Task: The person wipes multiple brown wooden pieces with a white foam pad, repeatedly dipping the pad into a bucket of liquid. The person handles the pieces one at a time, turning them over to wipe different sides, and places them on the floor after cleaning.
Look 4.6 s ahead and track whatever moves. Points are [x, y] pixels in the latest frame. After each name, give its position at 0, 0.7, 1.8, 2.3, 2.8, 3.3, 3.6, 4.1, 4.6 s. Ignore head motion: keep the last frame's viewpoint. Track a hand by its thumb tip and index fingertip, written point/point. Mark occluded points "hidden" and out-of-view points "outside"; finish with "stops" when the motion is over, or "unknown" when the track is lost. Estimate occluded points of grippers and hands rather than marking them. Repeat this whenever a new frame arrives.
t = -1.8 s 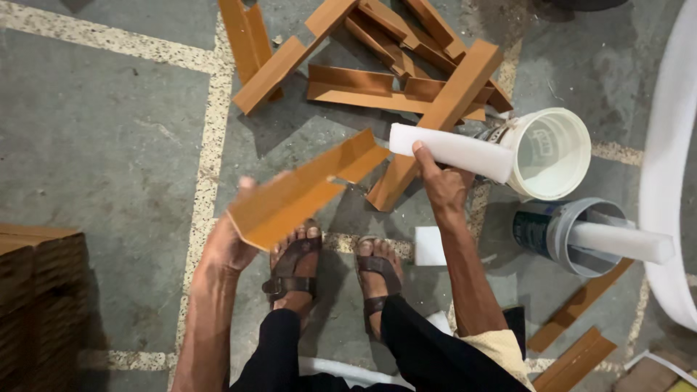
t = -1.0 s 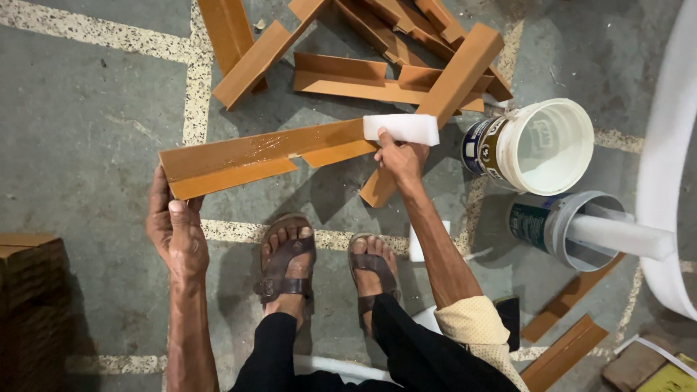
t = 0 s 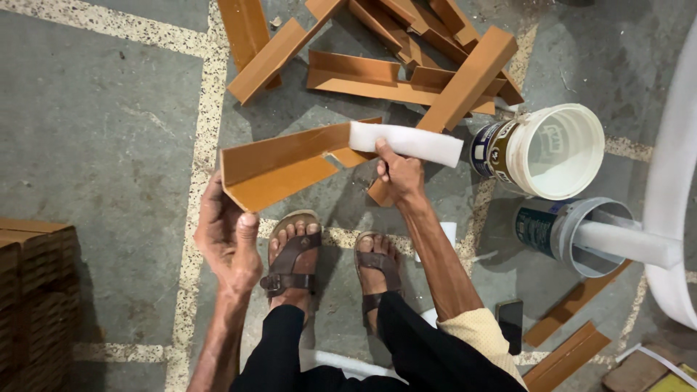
white foam pad strip: [406, 142] [394, 155] [383, 188] [468, 183] [386, 180] [401, 215] [379, 219] [389, 225] [403, 221]
brown notched angle piece: [310, 159] [315, 169] [331, 158] [322, 169] [313, 178] [294, 165] [303, 172] [310, 178] [310, 178]
left hand: [250, 209]/[223, 170] [290, 221]/[244, 179] [312, 228]/[279, 201] [294, 216]/[228, 192] [298, 226]/[211, 209] [272, 212]/[184, 185] [284, 206]/[187, 181] [294, 204]/[202, 174] [291, 202]/[202, 168]
right hand: [379, 141]/[380, 144] [362, 157]/[363, 157] [330, 199]/[329, 193] [418, 185]/[431, 173] [330, 193]/[329, 184] [339, 200]/[335, 195] [346, 193]/[341, 178] [350, 193]/[356, 173] [365, 196]/[373, 166]

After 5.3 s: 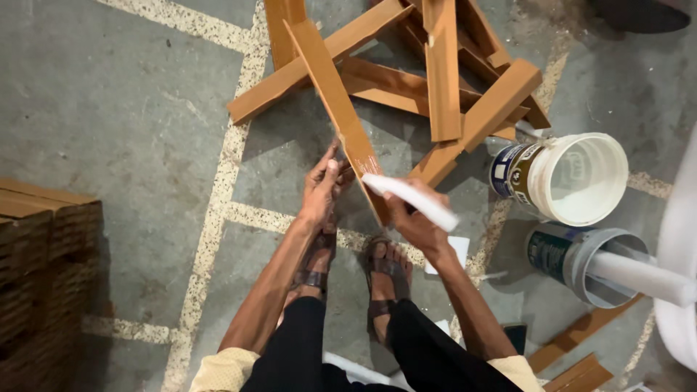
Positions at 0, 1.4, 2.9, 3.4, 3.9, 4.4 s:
white foam pad strip: [412, 198] [478, 261] [478, 236] [509, 237] [629, 175] [573, 159]
brown notched angle piece: [342, 122] [338, 130] outside stops
brown notched angle piece: [322, 57] [322, 57] [347, 32] [312, 88] [310, 203] [343, 193]
left hand: [333, 163]/[339, 145] [322, 165]/[332, 149] [310, 75]/[264, 29] [258, 164]/[225, 127] [247, 233]/[210, 186] [260, 203]/[247, 159]
right hand: [390, 192]/[395, 185] [434, 252]/[426, 240] [448, 232]/[448, 224] [477, 228]/[481, 214] [594, 170]/[607, 173] [550, 163]/[563, 156]

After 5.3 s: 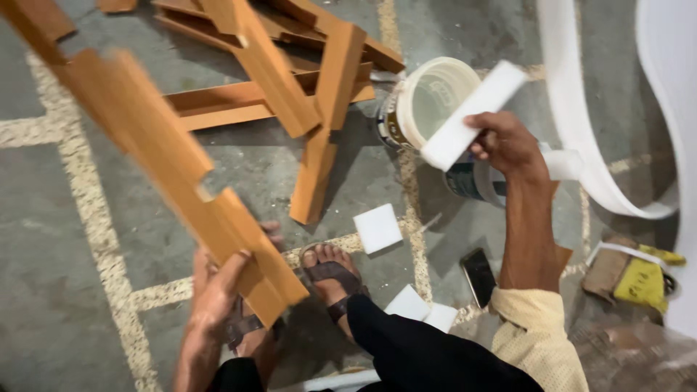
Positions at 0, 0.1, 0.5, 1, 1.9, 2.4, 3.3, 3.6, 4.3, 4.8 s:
white foam pad strip: [474, 115] [485, 106] [489, 126] [500, 131] [512, 139] [506, 140] [501, 150] [530, 144] [522, 154] [525, 158]
brown notched angle piece: [202, 196] [221, 213] [228, 229] [226, 226] [197, 275] [229, 225] [233, 206] [253, 221] [258, 203] [220, 214]
left hand: [246, 250]/[256, 228] [251, 257]/[254, 221] [249, 264]/[273, 247] [239, 263]/[278, 270] [253, 251]/[227, 193] [225, 214]/[213, 192] [207, 228]/[185, 218] [271, 177]/[263, 150] [283, 208]/[268, 207] [227, 177]/[207, 157]
right hand: [475, 117]/[487, 129] [488, 109]/[487, 118] [486, 128]/[489, 138] [485, 137]/[484, 139] [503, 135]/[500, 141] [499, 140]/[493, 143] [490, 153]/[483, 157] [520, 145]/[517, 146] [513, 149]/[509, 149] [516, 151]/[517, 149]

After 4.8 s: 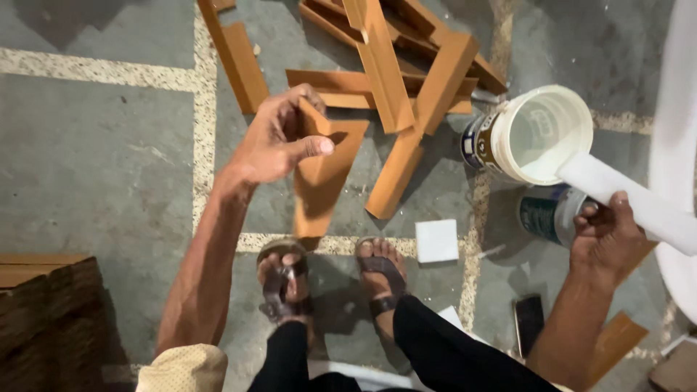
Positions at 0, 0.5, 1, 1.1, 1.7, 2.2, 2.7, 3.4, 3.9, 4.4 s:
white foam pad strip: [629, 201] [620, 193] [614, 196] [616, 193] [615, 195] [613, 196] [629, 171] [541, 103] [611, 108] [583, 142]
brown notched angle piece: [323, 174] [264, 238] [267, 260] [263, 252] [261, 246] [260, 244] [253, 243] [228, 217] [232, 249] [247, 271]
left hand: [335, 144]/[322, 123] [339, 214]/[336, 211] [346, 225]/[340, 217] [342, 208]/[347, 194] [196, 210]/[143, 212] [194, 206]/[136, 210] [178, 244]/[168, 252] [175, 209]/[182, 183] [191, 221]/[201, 188] [223, 236]/[224, 194]
right hand: [620, 192]/[622, 190] [607, 188]/[603, 188] [600, 186]/[595, 183] [601, 190]/[597, 188] [601, 187]/[596, 187] [598, 187]/[593, 187] [610, 164]/[606, 161] [526, 120]/[534, 115] [595, 115]/[590, 115] [579, 146]/[570, 151]

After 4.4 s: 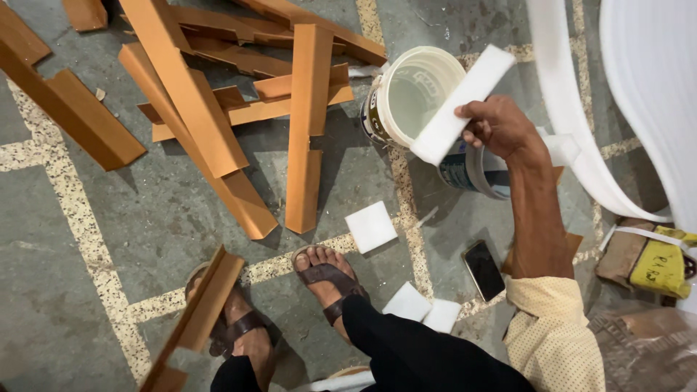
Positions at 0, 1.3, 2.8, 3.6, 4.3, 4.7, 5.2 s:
white foam pad strip: [463, 103] [454, 164] [417, 89] [489, 43] [482, 81] [441, 47] [514, 118]
brown notched angle piece: [183, 338] [344, 189] [319, 191] [317, 184] [320, 180] [322, 186] [317, 178]
left hand: [122, 327]/[116, 276] [303, 311]/[307, 235] [291, 310]/[289, 236] [293, 304]/[287, 233] [294, 307]/[290, 235] [302, 303]/[290, 235] [292, 288]/[288, 231]
right hand: [460, 109]/[456, 114] [410, 131]/[421, 117] [360, 114]/[365, 102] [412, 59]/[423, 52] [417, 101]/[413, 89] [382, 61]/[393, 52] [443, 125]/[451, 109]

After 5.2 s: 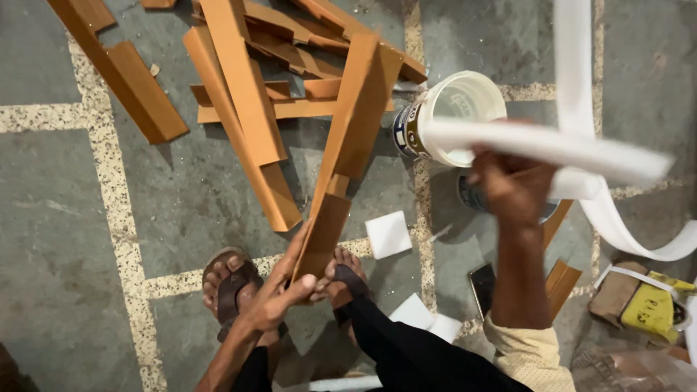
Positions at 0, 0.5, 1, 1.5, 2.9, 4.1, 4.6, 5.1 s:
white foam pad strip: [544, 143] [465, 103] [487, 97] [498, 102] [462, 161] [511, 96] [453, 70] [472, 87]
brown notched angle piece: [340, 180] [330, 186] [336, 178] [341, 171] [354, 174] [340, 183] [342, 185] [351, 183]
left hand: [310, 280]/[310, 226] [283, 256]/[320, 239] [294, 243]/[328, 217] [306, 216]/[331, 199] [334, 228]/[347, 214] [326, 244]/[328, 216] [319, 257]/[312, 221] [322, 262]/[314, 223]
right hand: [476, 142]/[485, 128] [451, 111]/[456, 98] [460, 112]/[473, 102] [480, 120]/[484, 119] [412, 165]/[424, 151] [450, 109]/[460, 105] [417, 82]/[423, 75] [426, 102]/[428, 95]

